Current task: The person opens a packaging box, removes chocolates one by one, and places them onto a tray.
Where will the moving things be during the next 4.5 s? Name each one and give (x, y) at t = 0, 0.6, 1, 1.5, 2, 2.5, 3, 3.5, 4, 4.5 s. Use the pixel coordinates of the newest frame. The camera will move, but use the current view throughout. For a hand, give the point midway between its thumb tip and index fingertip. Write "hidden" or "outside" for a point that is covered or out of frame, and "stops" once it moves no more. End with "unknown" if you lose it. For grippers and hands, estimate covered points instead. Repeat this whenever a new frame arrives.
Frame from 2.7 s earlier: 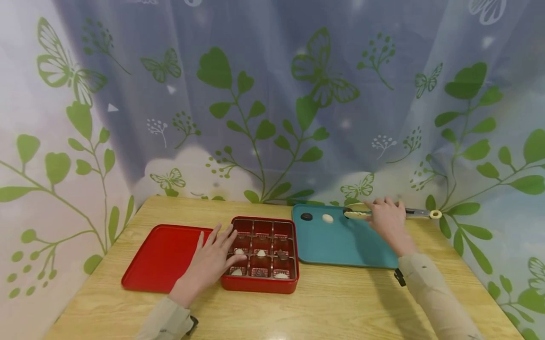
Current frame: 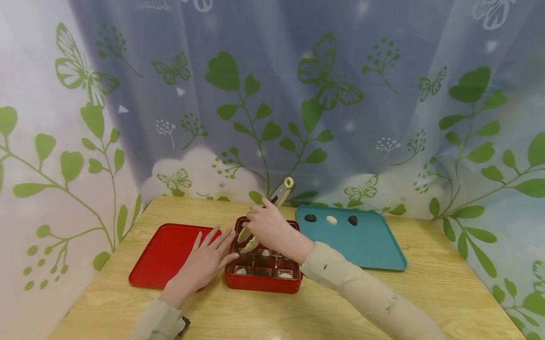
yellow-tipped metal tongs: (267, 215) (266, 218) (289, 216) (339, 205) (355, 217) (352, 220) (356, 214) (324, 212) (296, 217) (281, 222)
round white chocolate: hidden hidden (249, 236) (292, 208) (313, 223) (313, 229) stops
right hand: (251, 225) (252, 228) (268, 221) (314, 201) (329, 216) (328, 218) (328, 210) (295, 216) (277, 227) (270, 237)

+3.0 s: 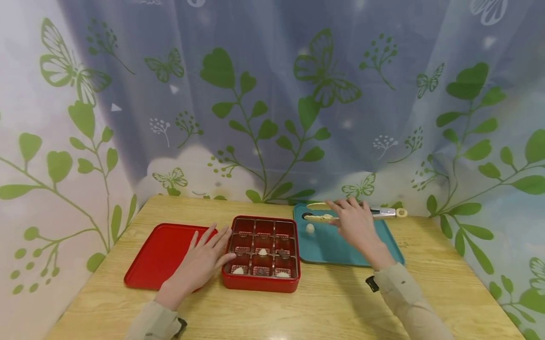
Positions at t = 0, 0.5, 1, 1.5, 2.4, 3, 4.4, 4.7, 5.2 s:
yellow-tipped metal tongs: (353, 212) (321, 211) (293, 217) (278, 221) (301, 223) (352, 208) (363, 216) (348, 214) (323, 218)
round white chocolate: (262, 252) (262, 252) (262, 252) (261, 249) (259, 243) (301, 213) (331, 228) stops
right hand: (325, 208) (292, 215) (274, 227) (267, 237) (277, 227) (322, 207) (331, 215) (316, 215) (297, 228)

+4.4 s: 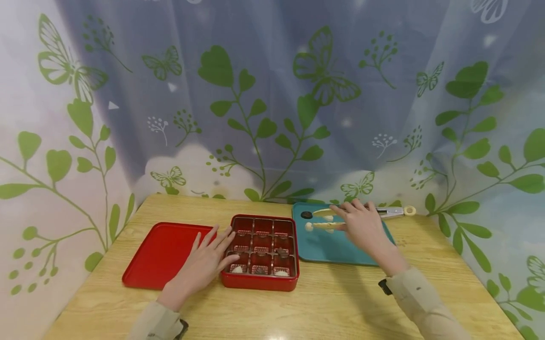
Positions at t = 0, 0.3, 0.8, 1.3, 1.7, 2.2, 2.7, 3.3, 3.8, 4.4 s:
yellow-tipped metal tongs: (362, 215) (347, 213) (322, 217) (305, 223) (303, 222) (304, 223) (312, 223) (347, 228) (395, 227) (398, 237)
rectangular brown chocolate: (283, 253) (283, 253) (283, 253) (282, 252) (282, 251) (282, 250) (278, 243) (296, 224) (344, 209) (352, 227)
right hand: (330, 214) (315, 214) (296, 227) (290, 237) (288, 236) (290, 236) (291, 232) (319, 220) (363, 212) (365, 226)

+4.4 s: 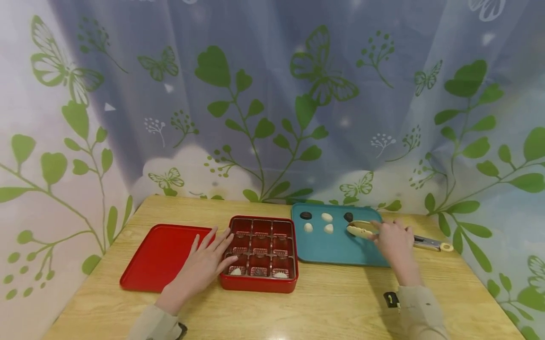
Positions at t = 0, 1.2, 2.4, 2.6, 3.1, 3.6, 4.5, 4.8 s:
yellow-tipped metal tongs: (398, 237) (355, 228) (243, 231) (244, 232) (244, 234) (253, 235) (339, 223) (357, 225)
white heart-shaped chocolate: (236, 271) (236, 271) hidden hidden (234, 270) (233, 267) (287, 225) (307, 227)
right hand: (365, 226) (324, 215) (238, 244) (237, 247) (237, 249) (241, 245) (310, 219) (328, 220)

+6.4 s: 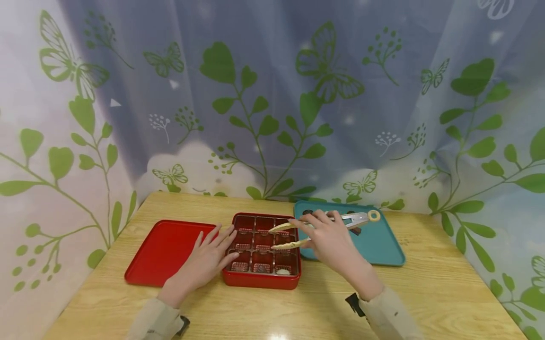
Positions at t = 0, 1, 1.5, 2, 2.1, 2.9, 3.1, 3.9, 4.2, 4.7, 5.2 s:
yellow-tipped metal tongs: (324, 229) (271, 233) (291, 232) (322, 231) (334, 225) (383, 227) (384, 233) (383, 232) (369, 227) (332, 228) (308, 235)
brown heart-shaped chocolate: (261, 269) (259, 263) (259, 260) (269, 244) (279, 234) (329, 225) (335, 236) (334, 244) stops
right hand: (295, 229) (263, 247) (271, 242) (293, 232) (304, 225) (350, 219) (352, 230) (347, 227) (333, 225) (304, 238) (292, 247)

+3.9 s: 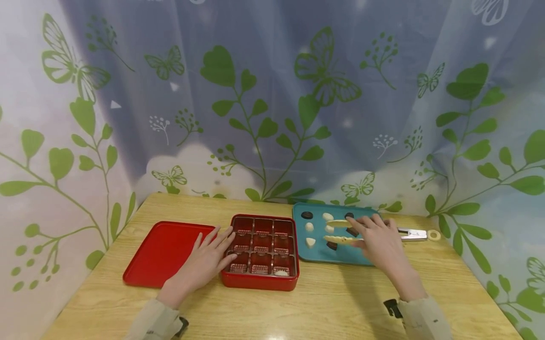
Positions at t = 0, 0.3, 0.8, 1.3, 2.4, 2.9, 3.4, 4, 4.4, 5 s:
yellow-tipped metal tongs: (381, 233) (366, 229) (330, 229) (306, 236) (330, 240) (373, 235) (406, 242) (406, 247) (405, 254) hidden
oval white chocolate: (281, 273) (281, 273) (281, 273) hidden (282, 257) (317, 235) (354, 239) (354, 245) stops
right hand: (345, 228) (332, 226) (303, 239) (290, 248) (299, 244) (338, 229) (374, 236) (371, 238) (374, 233) unknown

